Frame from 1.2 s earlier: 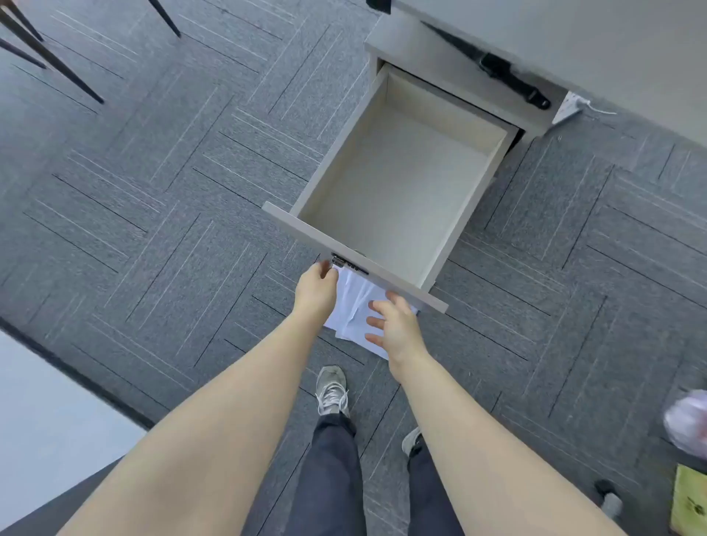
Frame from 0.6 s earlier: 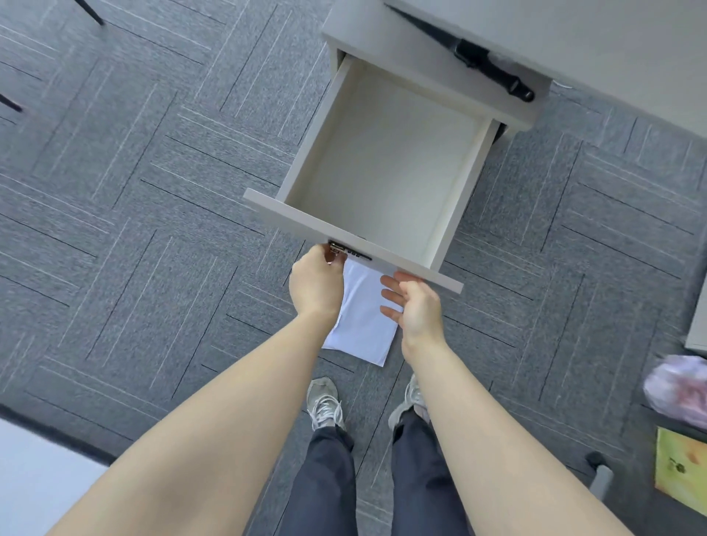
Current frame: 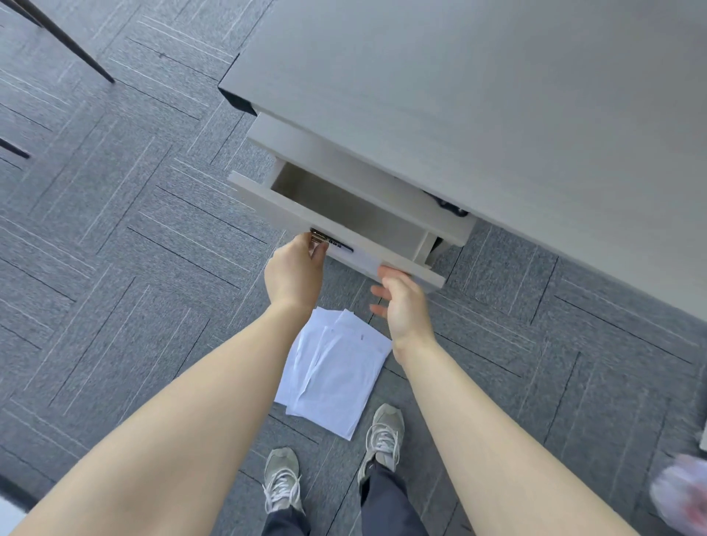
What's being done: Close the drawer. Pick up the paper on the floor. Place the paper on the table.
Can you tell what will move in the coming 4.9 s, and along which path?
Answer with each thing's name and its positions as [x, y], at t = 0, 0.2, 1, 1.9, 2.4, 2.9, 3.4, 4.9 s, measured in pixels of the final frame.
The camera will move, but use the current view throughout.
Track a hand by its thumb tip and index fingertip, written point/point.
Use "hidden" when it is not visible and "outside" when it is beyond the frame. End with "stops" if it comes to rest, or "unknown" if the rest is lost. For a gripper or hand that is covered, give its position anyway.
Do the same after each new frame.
light gray drawer: [345, 223] [353, 217] [357, 210] hidden hidden hidden hidden hidden
stack of white paper: [334, 370] [334, 370] [334, 370] [333, 364] [334, 360] [334, 335] [314, 146] [418, 40]
left hand: [321, 241]/[312, 247] [334, 215]/[322, 222] [337, 199]/[343, 217] [278, 368]/[271, 367] [302, 352]/[289, 351] [301, 357]/[300, 349] [139, 208]/[129, 206] outside
right hand: [387, 280]/[374, 265] [397, 256]/[388, 241] [400, 249]/[394, 233] [354, 399]/[356, 403] [346, 371]/[346, 378] [331, 360]/[337, 357] [265, 261]/[250, 253] outside

